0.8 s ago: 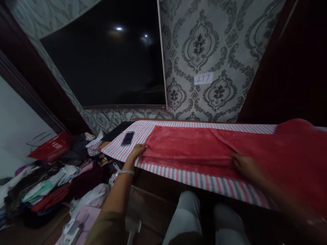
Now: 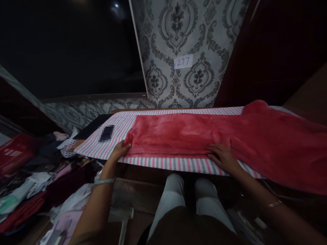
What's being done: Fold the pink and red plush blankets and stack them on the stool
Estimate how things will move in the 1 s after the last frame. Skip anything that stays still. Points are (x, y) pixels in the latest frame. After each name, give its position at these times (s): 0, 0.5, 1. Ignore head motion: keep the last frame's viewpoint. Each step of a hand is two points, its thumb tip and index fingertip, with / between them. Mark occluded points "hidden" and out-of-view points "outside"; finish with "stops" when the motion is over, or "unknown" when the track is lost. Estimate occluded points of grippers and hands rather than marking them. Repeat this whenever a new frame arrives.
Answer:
red plush blanket: (225, 136) (228, 133) (206, 136)
left hand: (130, 144)/(129, 144) (118, 125)/(115, 126) (133, 140)/(132, 137)
right hand: (209, 154)/(205, 149) (207, 142)/(198, 138) (193, 155)/(184, 150)

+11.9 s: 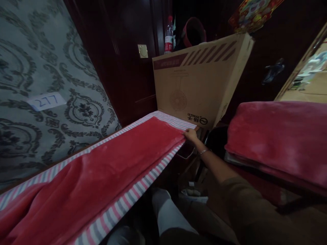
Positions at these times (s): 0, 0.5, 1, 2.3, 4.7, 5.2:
red plush blanket: (66, 194) (58, 206) (71, 201) (64, 206) (105, 166) (103, 168)
right hand: (183, 135)/(184, 136) (183, 136)/(185, 135) (184, 133)/(186, 133) (184, 135)/(185, 136) (162, 120)/(167, 125) (174, 129)/(177, 128)

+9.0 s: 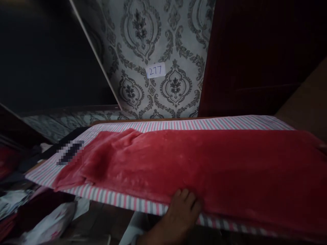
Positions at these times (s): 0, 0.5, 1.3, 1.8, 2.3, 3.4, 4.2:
red plush blanket: (189, 167) (176, 163) (180, 166) (176, 168) (171, 170) (177, 167) (181, 170)
left hand: (199, 213)/(202, 201) (155, 194)/(164, 186) (140, 192)/(150, 185) (126, 147)/(134, 143) unknown

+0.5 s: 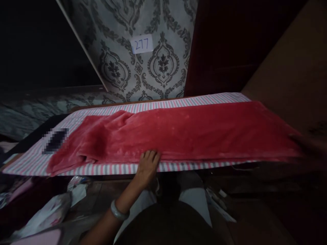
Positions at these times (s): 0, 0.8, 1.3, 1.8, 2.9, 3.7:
red plush blanket: (169, 134) (172, 136) (169, 138) (164, 141) (168, 139) (172, 140)
left hand: (154, 160)/(160, 153) (140, 161)/(147, 155) (121, 126)/(127, 123) unknown

